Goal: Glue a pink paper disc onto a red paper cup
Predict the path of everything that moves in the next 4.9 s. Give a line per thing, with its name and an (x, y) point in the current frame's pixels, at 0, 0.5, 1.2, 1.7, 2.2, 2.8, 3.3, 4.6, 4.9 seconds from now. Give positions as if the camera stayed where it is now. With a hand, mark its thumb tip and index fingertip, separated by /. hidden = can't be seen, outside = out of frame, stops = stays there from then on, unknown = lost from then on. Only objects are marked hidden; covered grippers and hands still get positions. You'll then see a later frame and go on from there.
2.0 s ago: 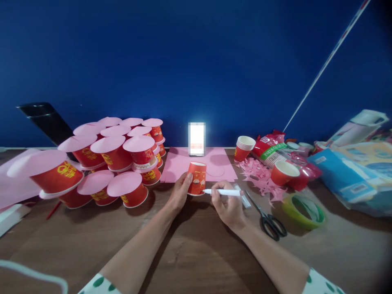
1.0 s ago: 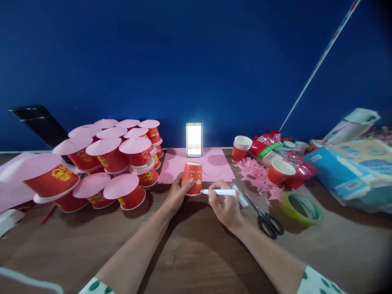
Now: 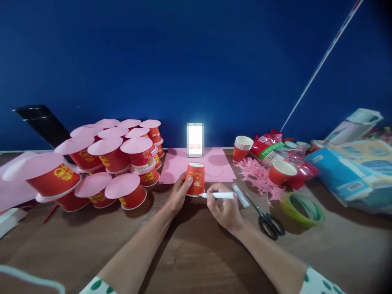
left hand: (193, 177)/(196, 175) (195, 177)/(196, 179) (193, 176)/(195, 178) (193, 175)/(195, 180) (194, 176)/(195, 183) (191, 174)/(193, 182) (195, 176)/(196, 178) stops

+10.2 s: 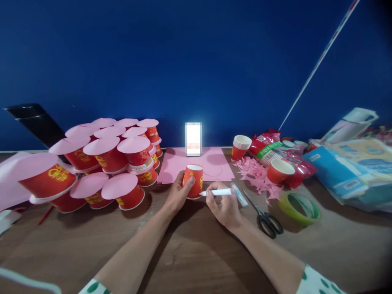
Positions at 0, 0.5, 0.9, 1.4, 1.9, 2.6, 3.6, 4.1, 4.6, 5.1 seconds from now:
red paper cup: (194, 181) (193, 181) (194, 181) (194, 181) (193, 181) (192, 182) (189, 180) (193, 186) (196, 190) (193, 184)
white glue pen: (216, 192) (213, 193) (213, 193) (216, 192) (214, 193) (219, 194) (213, 177) (214, 172) (211, 169) (216, 179)
left hand: (194, 176)/(194, 174) (193, 176)/(194, 173) (191, 174)/(195, 173) (192, 175)/(196, 174) (190, 173)/(194, 176) (188, 173)/(193, 175) (180, 173)/(189, 175) (186, 176)/(196, 177) (191, 178)/(201, 178) (188, 176)/(194, 175)
right hand: (209, 190)/(208, 196) (206, 192)/(206, 197) (206, 193)/(206, 197) (209, 190)/(208, 195) (207, 192)/(207, 196) (211, 191)/(208, 193) (216, 182)/(213, 166) (215, 181)/(211, 166) (212, 184)/(204, 168) (213, 178)/(209, 173)

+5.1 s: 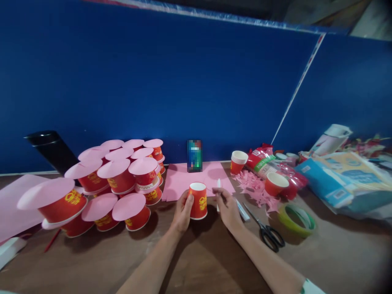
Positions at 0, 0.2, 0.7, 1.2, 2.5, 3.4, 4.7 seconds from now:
red paper cup: (198, 201) (190, 194) (185, 192) stops
white glue pen: (219, 194) (210, 193) (205, 199) (208, 207) stops
black smartphone: (195, 156) (195, 156) (195, 156) (195, 156) (213, 160) (293, 230) (308, 249)
left hand: (194, 194)/(199, 192) (190, 192)/(188, 187) (187, 192)/(181, 185) (189, 197)/(175, 183) (203, 205)/(201, 189) (274, 216)/(280, 224) (287, 232)/(297, 240)
right hand: (216, 194)/(212, 189) (210, 201)/(203, 190) (208, 207)/(202, 188) (207, 158)/(206, 157) (223, 154)/(216, 159) (318, 250)/(302, 232) (343, 271)/(315, 251)

